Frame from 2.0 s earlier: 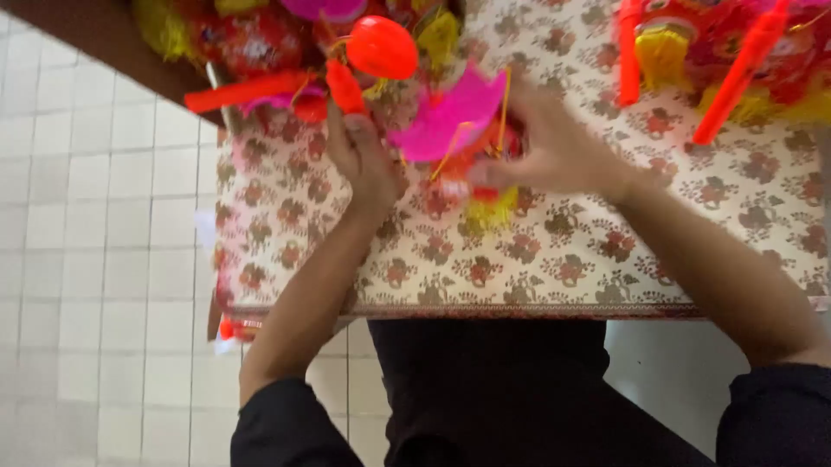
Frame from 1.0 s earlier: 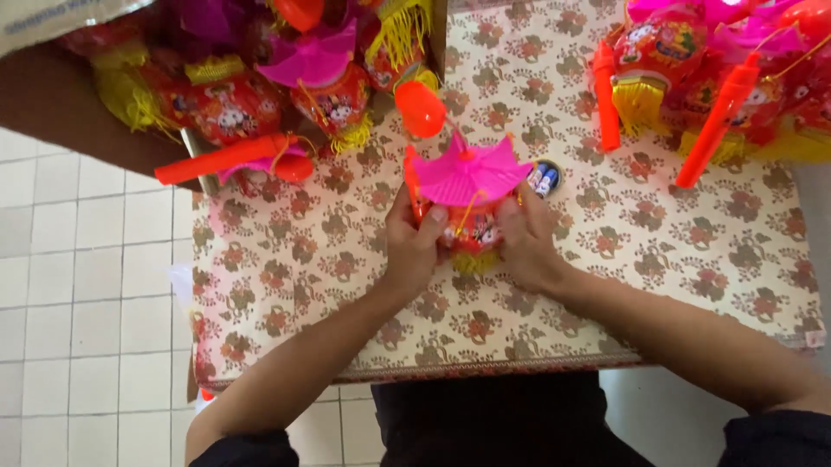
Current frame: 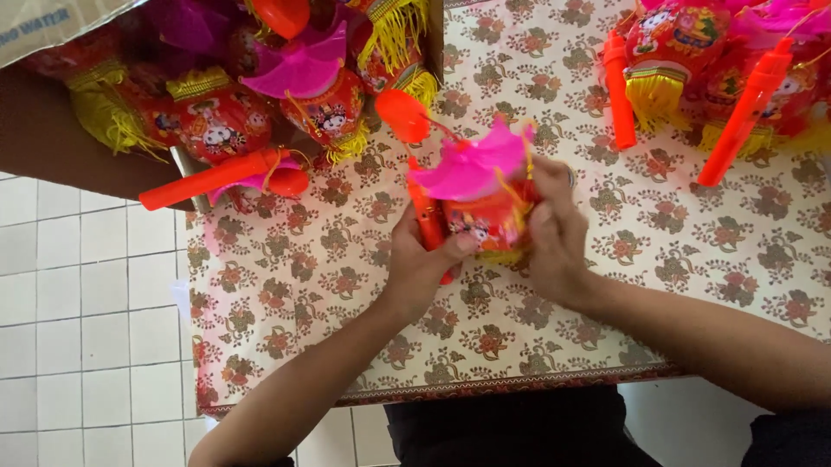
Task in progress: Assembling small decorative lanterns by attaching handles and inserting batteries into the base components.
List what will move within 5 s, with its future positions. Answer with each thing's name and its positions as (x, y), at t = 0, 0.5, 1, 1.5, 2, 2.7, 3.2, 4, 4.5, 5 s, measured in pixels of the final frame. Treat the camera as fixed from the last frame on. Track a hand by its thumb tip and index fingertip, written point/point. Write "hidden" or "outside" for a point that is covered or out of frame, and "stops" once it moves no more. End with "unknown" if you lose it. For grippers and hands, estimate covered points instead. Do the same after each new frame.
red lantern with pink roof and orange handle: (480, 192) (489, 194) (470, 185) (468, 183) (467, 192) (498, 198) (483, 200) (470, 205) (467, 208) (468, 199)
left hand: (472, 242)/(455, 216) (476, 239)/(457, 218) (428, 214)/(447, 204) (421, 204)/(448, 199) (422, 208)/(453, 189) (471, 234)/(470, 217) (454, 231)/(463, 209) (449, 236)/(453, 214) (437, 228)/(441, 218) (423, 224)/(432, 205)
right hand: (546, 211)/(514, 163) (528, 201)/(507, 173) (486, 232)/(498, 161) (496, 231)/(518, 147) (523, 219)/(508, 164) (516, 205)/(538, 188) (513, 227)/(517, 165) (552, 212)/(512, 169) (520, 244)/(537, 183) (479, 261)/(524, 173)

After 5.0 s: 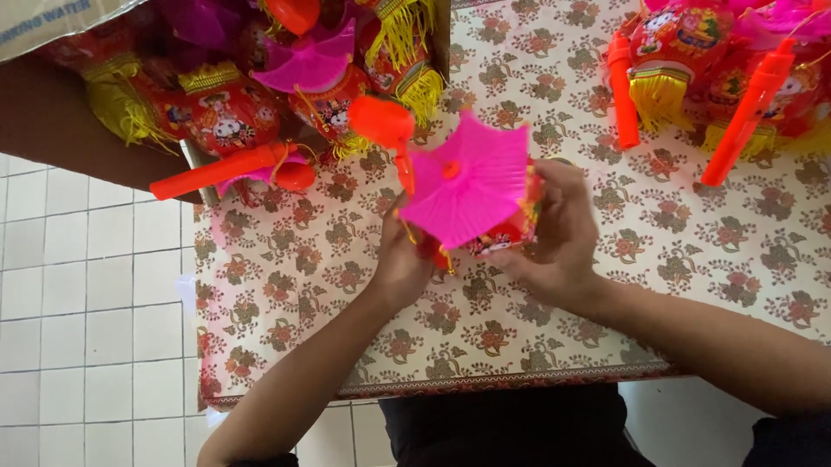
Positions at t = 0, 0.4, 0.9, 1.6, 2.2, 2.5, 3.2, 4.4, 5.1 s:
red lantern with pink roof and orange handle: (473, 192) (460, 198) (469, 211) (478, 234) (474, 226) (477, 230) (474, 233) (465, 240) (443, 261)
left hand: (428, 217)/(437, 199) (417, 218)/(426, 202) (409, 227)/(417, 208) (475, 229)/(473, 176) (436, 228)/(446, 175) (434, 236)/(452, 180) (441, 251)/(462, 167) (403, 191)/(415, 173) (414, 207)/(416, 222)
right hand: (483, 253)/(528, 167) (474, 263)/(523, 166) (490, 245)/(501, 189) (470, 272)/(507, 173) (472, 250)/(516, 167) (475, 251)/(509, 162) (464, 249)/(495, 167) (453, 280)/(518, 199) (456, 309)/(459, 259)

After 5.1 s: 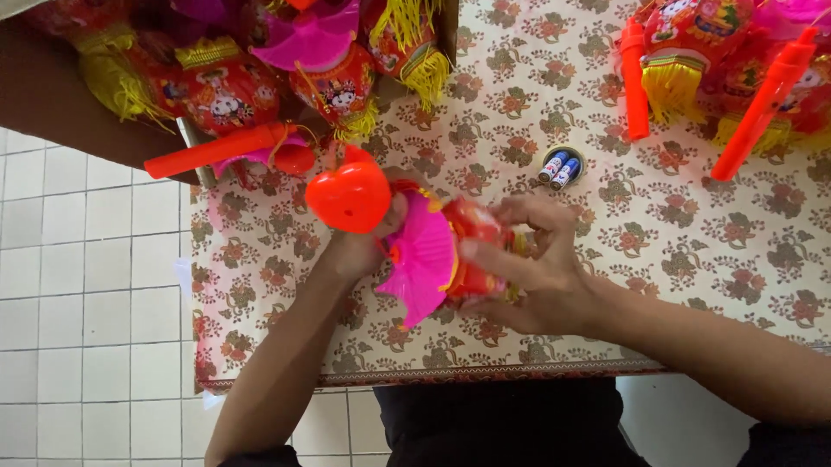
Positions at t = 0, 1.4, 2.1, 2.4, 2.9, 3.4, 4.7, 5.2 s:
red lantern with pink roof and orange handle: (448, 253) (460, 245) (437, 224) (447, 255) (457, 244) (507, 169) (498, 219) (466, 180)
left hand: (419, 197)/(421, 213) (437, 196)/(413, 222) (392, 171)/(396, 179) (421, 201)/(429, 185) (394, 199)/(399, 189) (407, 183)/(416, 191) (452, 256)/(427, 204) (431, 235)/(397, 189)
right hand: (459, 302)/(464, 252) (491, 255)/(502, 243) (517, 245)/(517, 247) (507, 245)/(514, 239) (476, 298)/(501, 214) (492, 245)/(577, 166) (541, 194)/(556, 198) (546, 200)/(536, 213)

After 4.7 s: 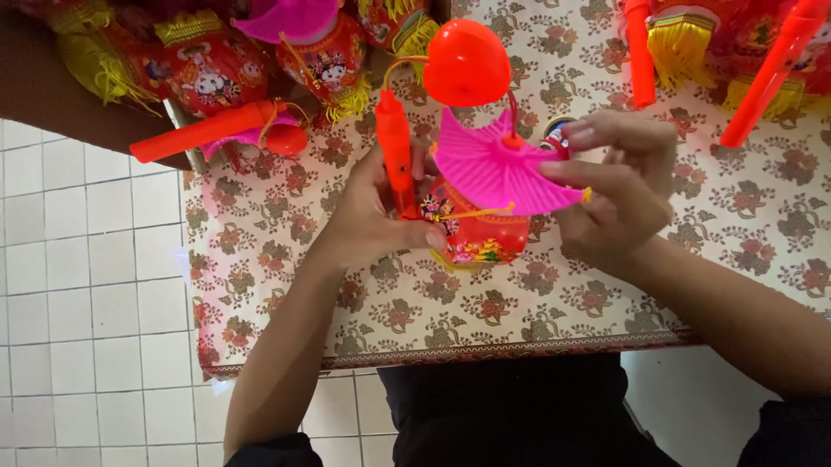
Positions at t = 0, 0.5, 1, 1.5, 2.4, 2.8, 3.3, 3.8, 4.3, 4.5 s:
red lantern with pink roof and orange handle: (493, 195) (460, 154) (460, 181) (431, 194) (495, 164) (514, 171) (510, 146) (514, 165) (519, 147) (521, 141)
left hand: (446, 234)/(419, 181) (424, 213)/(388, 166) (414, 247)/(407, 156) (419, 234)/(399, 138) (454, 246)/(416, 162) (442, 283)/(404, 157) (467, 210)/(442, 187) (427, 181)/(383, 122) (441, 182)/(420, 157) (434, 174)/(413, 163)
right hand: (539, 167)/(554, 170) (544, 174)/(534, 188) (552, 178)/(558, 128) (618, 273)/(511, 222) (497, 255)/(529, 143) (527, 241)/(524, 185) (513, 205)/(519, 175) (557, 202)/(528, 141) (569, 188)/(536, 168) (576, 181)/(540, 159)

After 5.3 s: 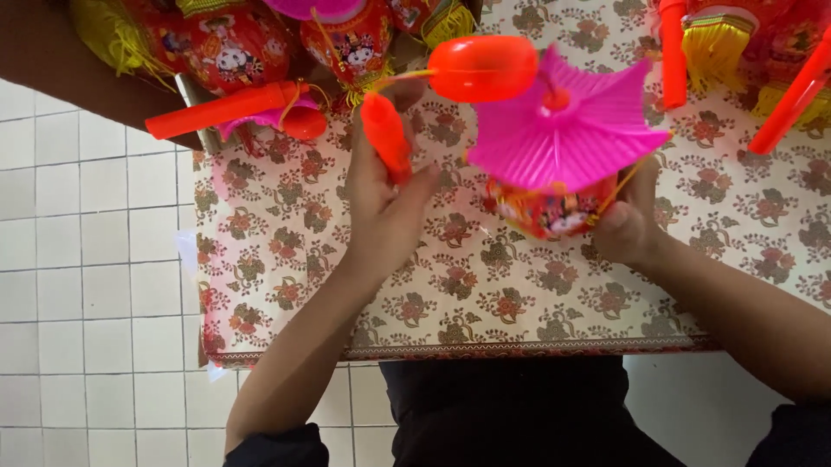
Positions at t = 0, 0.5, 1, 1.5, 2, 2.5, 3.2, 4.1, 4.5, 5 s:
red lantern with pink roof and orange handle: (558, 158) (564, 170) (553, 116) (559, 117) (552, 113) (549, 112) (580, 98) (555, 102) (598, 75) outside
left hand: (440, 165)/(410, 87) (471, 163)/(429, 149) (414, 136)/(411, 126) (421, 131)/(425, 95) (404, 136)/(445, 134) (411, 140)/(449, 113) (397, 157)/(417, 89) (428, 179)/(426, 88) (423, 131)/(420, 70) (744, 74)/(731, 9)
right hand: (610, 204)/(571, 166) (643, 194)/(584, 136) (577, 171)/(561, 113) (542, 180)/(583, 81) (547, 168)/(564, 90) (556, 164)/(562, 87) (562, 162)/(621, 60) (567, 160)/(574, 98) (614, 118)/(655, 76) outside

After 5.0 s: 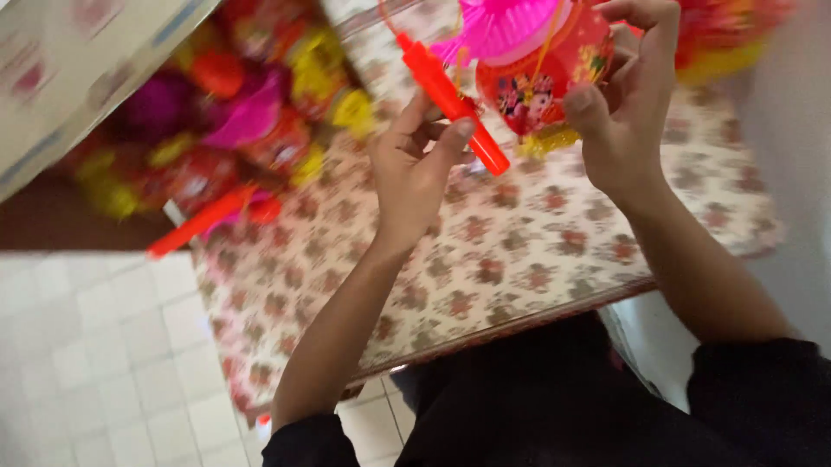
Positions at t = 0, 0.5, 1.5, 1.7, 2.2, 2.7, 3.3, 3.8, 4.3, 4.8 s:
red lantern with pink roof and orange handle: (539, 58) outside outside outside outside outside hidden hidden hidden hidden
red lantern with pink roof and orange handle: (266, 127) (266, 127) (266, 127) (266, 127) (266, 127) (266, 127) (266, 127) (352, 121) (384, 157) (422, 192)
left hand: (468, 124)/(455, 81) outside outside outside (666, 31)/outside (552, 63)/(554, 60) (352, 120)/(338, 81) (318, 150)/(285, 119) (304, 183)/(262, 144) (301, 161)/(284, 137)
right hand: (583, 98)/(605, 27) outside outside outside outside (572, 67)/(579, 47) (372, 78)/(349, 33) (352, 94)/(348, 89) (395, 128)/(380, 131) (425, 144)/(408, 154)

